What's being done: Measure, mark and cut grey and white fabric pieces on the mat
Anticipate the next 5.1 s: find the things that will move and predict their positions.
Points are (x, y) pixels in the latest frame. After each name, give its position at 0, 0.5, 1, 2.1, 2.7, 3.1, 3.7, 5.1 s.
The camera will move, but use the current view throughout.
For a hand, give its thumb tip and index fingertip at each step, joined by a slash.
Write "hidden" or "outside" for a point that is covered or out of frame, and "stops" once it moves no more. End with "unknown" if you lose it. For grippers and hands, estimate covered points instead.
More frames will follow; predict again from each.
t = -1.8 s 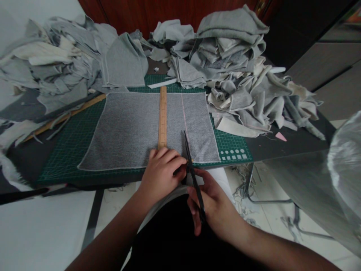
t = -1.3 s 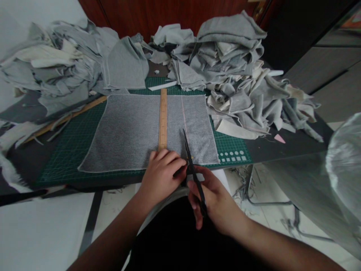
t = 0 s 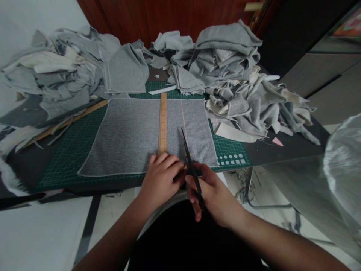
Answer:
black scissors: (191, 166) (191, 165) (190, 165) (189, 157) (189, 154) (189, 153) (188, 150) (186, 144)
left hand: (181, 172)/(183, 173) (179, 175)/(184, 172) (179, 175)/(184, 172) (181, 175)/(183, 174) (182, 176)/(183, 175) (185, 176)/(183, 175) (181, 175)/(182, 175) (180, 159)/(185, 143)
right hand: (185, 176)/(186, 168) (184, 173)/(184, 167) (183, 170)/(183, 164) (181, 161)/(183, 156) (180, 158)/(182, 153) (179, 156)/(183, 151) (179, 150)/(183, 147) (178, 143)/(179, 142)

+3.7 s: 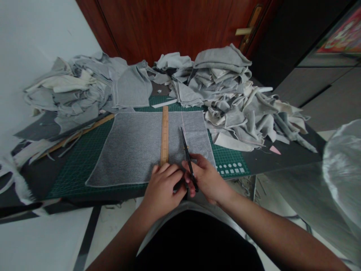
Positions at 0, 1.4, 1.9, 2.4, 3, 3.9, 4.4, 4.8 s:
black scissors: (189, 160) (187, 154) (185, 149) (185, 145) (184, 139) (183, 135) (182, 133) (181, 130)
left hand: (183, 184)/(184, 184) (182, 169)/(186, 152) stops
right hand: (181, 160)/(184, 156) (180, 154)/(181, 152) (177, 150)/(181, 147) (177, 146)/(181, 143) (178, 141)/(180, 139) (176, 135)/(179, 133) (175, 131)/(178, 131) (174, 128)/(176, 129)

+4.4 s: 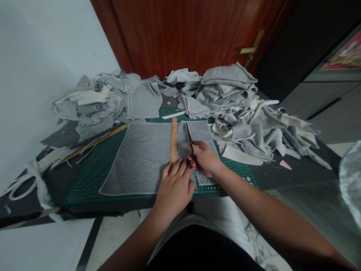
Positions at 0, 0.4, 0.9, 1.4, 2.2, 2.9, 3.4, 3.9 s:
black scissors: (192, 145) (190, 141) (191, 138) (190, 137) (189, 133) (194, 139) (236, 152) (250, 159)
wooden ruler: (174, 144) (174, 144) (174, 144) (174, 144) (174, 144) (174, 144) (180, 145) (178, 154)
grey fabric offcut strip: hidden hidden hidden hidden hidden (204, 154) (213, 150) (224, 153)
left hand: (189, 179)/(194, 166) (190, 179)/(195, 164) (189, 179)/(195, 162) (189, 178)/(194, 163) (189, 179)/(194, 163) (188, 179)/(194, 162) (192, 171)/(196, 163) (182, 165)/(181, 149)
right hand: (185, 143)/(187, 142) (184, 140)/(186, 140) (184, 135)/(185, 137) (185, 136)/(186, 137) (183, 131)/(183, 135) (189, 143)/(190, 141) (228, 156)/(228, 146) (241, 153)/(237, 147)

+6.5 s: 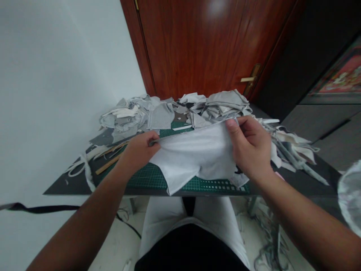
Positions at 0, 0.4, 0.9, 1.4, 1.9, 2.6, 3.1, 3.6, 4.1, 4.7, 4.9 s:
large grey fabric piece with pale reverse: (192, 154) (195, 154) (180, 122) (178, 181) (178, 176) (179, 176) (178, 176) (177, 165) (176, 152) (175, 156) (175, 164)
left hand: (157, 145)/(158, 145) (151, 141)/(155, 136) (126, 109)/(124, 108) (150, 171)/(150, 174) (153, 156)/(151, 158) (157, 161)/(159, 158) (157, 160)/(154, 161) (150, 153)/(144, 154) (138, 143)/(130, 144) (124, 139)/(112, 135) (140, 140)/(135, 137)
right hand: (229, 121)/(227, 130) (229, 104)/(228, 113) (233, 95)/(229, 106) (209, 172)/(210, 179) (202, 154)/(202, 157) (204, 166)/(203, 163) (205, 167)/(204, 166) (206, 151)/(212, 156) (213, 145)/(222, 143) (227, 144)/(238, 140) (217, 143)/(220, 140)

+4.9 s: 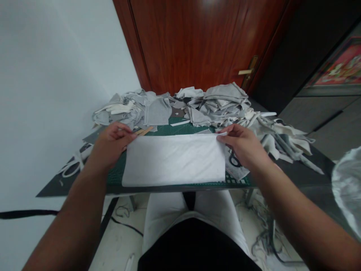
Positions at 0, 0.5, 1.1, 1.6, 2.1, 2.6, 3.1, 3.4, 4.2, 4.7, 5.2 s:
large grey fabric piece with pale reverse: (175, 160) (179, 157) (180, 160) (173, 169) (170, 134) (182, 160) (181, 163) (185, 159) (187, 169) (186, 168) (186, 166)
left hand: (137, 136)/(132, 133) (175, 160)/(177, 149) (156, 165)/(157, 154) (134, 194)/(152, 182) unknown
right hand: (217, 137)/(220, 133) (175, 164)/(176, 151) (163, 183)/(166, 162) (156, 195)/(153, 193) (173, 113)/(176, 116) (194, 172)/(188, 171) (195, 159)/(199, 167) (199, 150)/(199, 155) (197, 158)/(199, 154) (199, 152)/(198, 153) (192, 179)/(196, 167)

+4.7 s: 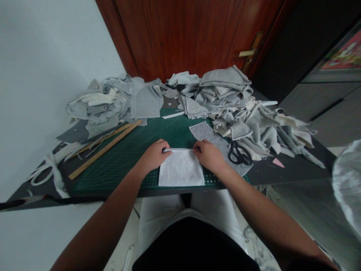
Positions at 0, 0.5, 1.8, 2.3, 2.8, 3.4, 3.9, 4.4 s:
large grey fabric piece with pale reverse: (181, 168) (180, 166) (174, 163) hidden hidden (237, 111) stops
white fabric scrap: (97, 98) (97, 98) (97, 98) (97, 98) (96, 97) (72, 80) (108, 99) (173, 137)
left hand: (171, 152)/(169, 153) (170, 170)/(166, 161) (174, 132)/(170, 141) (114, 99)/(112, 97) (98, 106)/(84, 95) (53, 76)/(57, 77) (80, 46)/(74, 37) (163, 110)/(157, 82)
right hand: (195, 150)/(194, 150) (188, 182)/(191, 167) (188, 158)/(185, 151) unknown

